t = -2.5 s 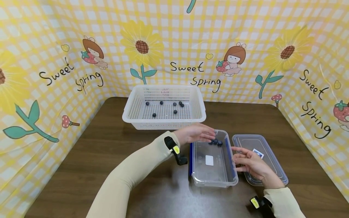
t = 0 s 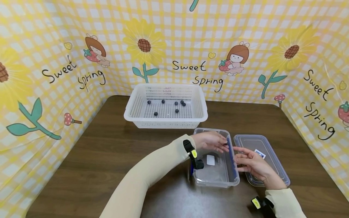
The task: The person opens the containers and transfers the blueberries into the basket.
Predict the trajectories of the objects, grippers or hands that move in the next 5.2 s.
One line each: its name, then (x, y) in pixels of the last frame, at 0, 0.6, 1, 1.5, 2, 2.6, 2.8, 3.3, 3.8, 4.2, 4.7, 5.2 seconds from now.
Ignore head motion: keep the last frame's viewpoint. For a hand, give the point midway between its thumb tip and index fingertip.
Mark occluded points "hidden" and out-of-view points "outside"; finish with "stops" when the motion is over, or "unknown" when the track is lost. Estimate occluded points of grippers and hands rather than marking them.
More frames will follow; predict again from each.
dark blueberry: hidden (214, 117) (194, 103) (162, 94) (152, 93) (159, 108) stops
left hand: (222, 143) (208, 117) (188, 104) (159, 94) (148, 92) (150, 92) (159, 91) (190, 102) (207, 123) (211, 134) (214, 139) (217, 142)

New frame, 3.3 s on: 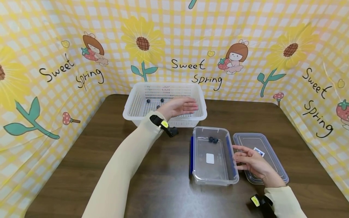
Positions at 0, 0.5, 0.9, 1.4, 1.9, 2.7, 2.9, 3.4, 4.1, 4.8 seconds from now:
dark blueberry: (215, 140) (215, 140) (215, 140) (215, 140) (222, 143) (223, 146) (223, 145) (220, 134) (203, 109) (167, 90)
left hand: (189, 101) (206, 121) (210, 133) (213, 137) (216, 141) (219, 146) (219, 145) (215, 134) (197, 110) (162, 91)

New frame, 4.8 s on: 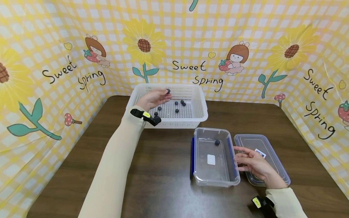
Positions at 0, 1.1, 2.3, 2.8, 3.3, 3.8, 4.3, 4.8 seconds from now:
dark blueberry: (168, 91) (159, 104) stops
dark blueberry: (217, 142) (217, 142) (217, 142) (217, 142) (222, 145) (224, 144) (225, 145) (226, 127)
left hand: (163, 92) (151, 93) (206, 129) (211, 139) (218, 143) (219, 144) (220, 145) (221, 127)

